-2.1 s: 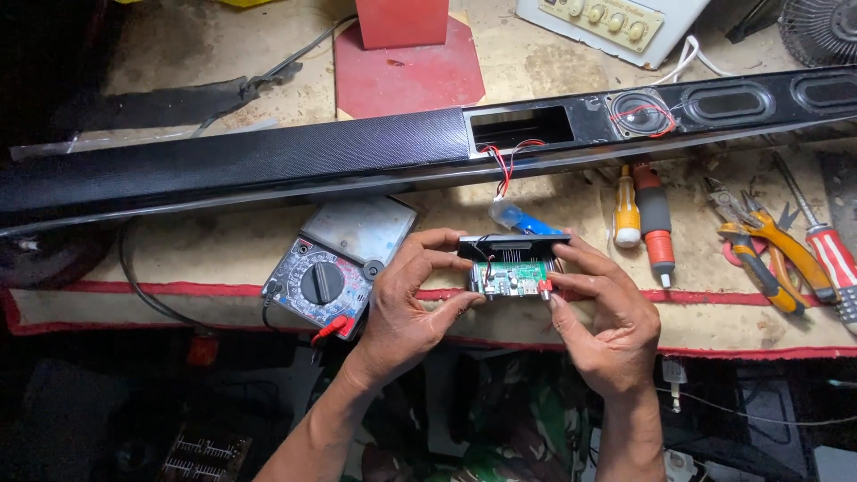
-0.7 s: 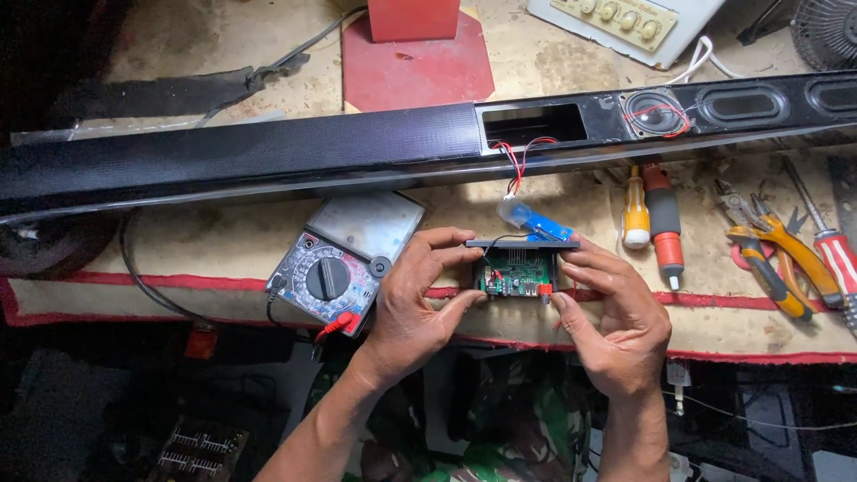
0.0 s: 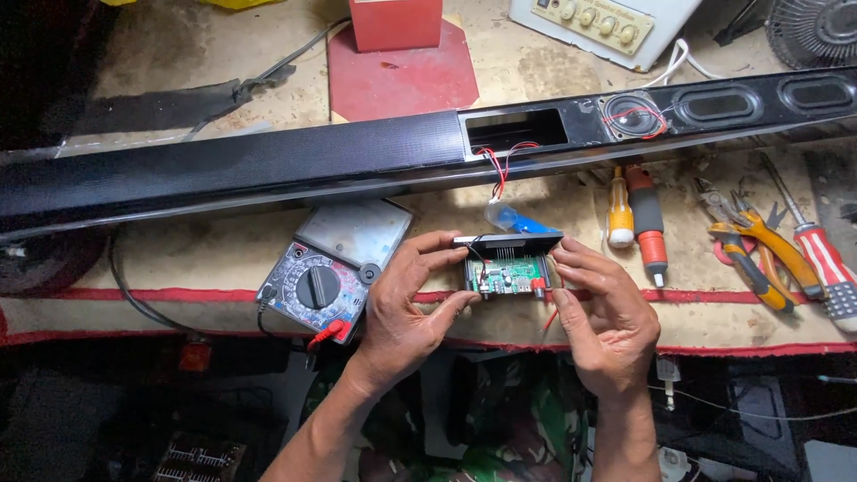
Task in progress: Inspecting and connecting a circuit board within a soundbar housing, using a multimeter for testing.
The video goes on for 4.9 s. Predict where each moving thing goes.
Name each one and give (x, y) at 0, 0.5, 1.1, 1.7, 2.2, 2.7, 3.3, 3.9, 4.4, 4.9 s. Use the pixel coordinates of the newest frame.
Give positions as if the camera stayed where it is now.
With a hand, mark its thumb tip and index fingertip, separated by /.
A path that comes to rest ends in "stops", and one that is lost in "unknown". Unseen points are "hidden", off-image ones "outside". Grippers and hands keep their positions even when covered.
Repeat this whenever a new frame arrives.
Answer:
long black soundbar: (445, 145) (445, 145) (445, 145) (445, 145) (432, 154) (439, 150) (441, 157) (441, 145) (490, 141) (447, 139)
left hand: (476, 293)/(464, 250) (481, 293)/(468, 246) (481, 316)/(485, 282) (634, 199)/(647, 65) (598, 171)/(628, 82) (610, 166)/(638, 79) (604, 170)/(631, 87) (600, 170)/(617, 83) (555, 161)/(565, 65) (399, 308)/(334, 215)
right hand: (557, 288)/(560, 270) (576, 291)/(575, 276) (762, 229)/(769, 208) (720, 160)/(737, 170) (726, 55)/(737, 44) (670, 129)/(698, 100) (676, 119)/(707, 94) (671, 75)/(696, 65) (664, 110)/(649, 82) (540, 183)/(531, 101)

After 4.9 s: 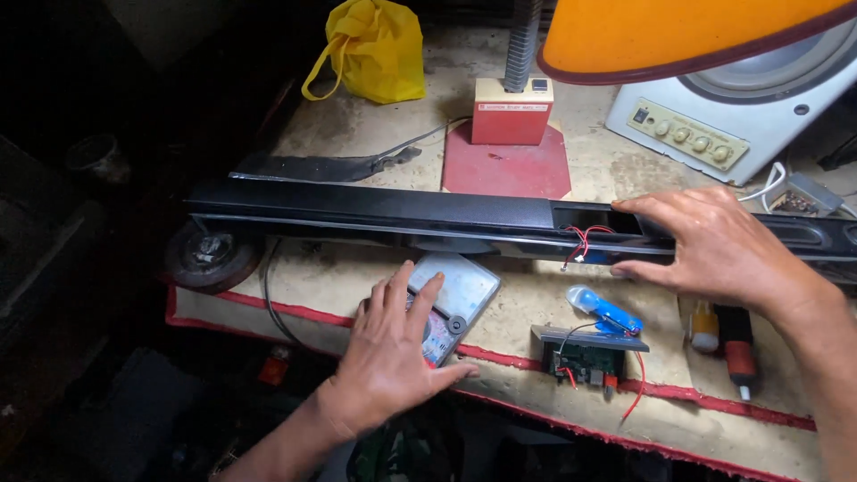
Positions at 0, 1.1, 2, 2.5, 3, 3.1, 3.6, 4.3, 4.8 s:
green circuit board with black panel: (587, 356) (587, 356) (587, 356) (585, 355) (581, 358) (579, 360) (589, 356) (668, 332) (661, 326)
analog multimeter: (439, 309) (442, 322) (439, 326) stops
left hand: (478, 362)/(437, 272) (468, 363)/(437, 304) (438, 415)/(398, 324) (436, 418)/(392, 342) (440, 424)/(384, 374) (435, 421)/(376, 360) (429, 417)/(365, 361) (586, 353)/(585, 303) (589, 315)/(607, 283)
right hand: (621, 275)/(620, 204) (617, 278)/(621, 202) (637, 358)/(641, 320) (630, 363)/(631, 346) (610, 382)/(617, 380) (603, 383)/(613, 377) (614, 374)/(624, 355) (708, 342)/(709, 331) (700, 336)/(710, 324)

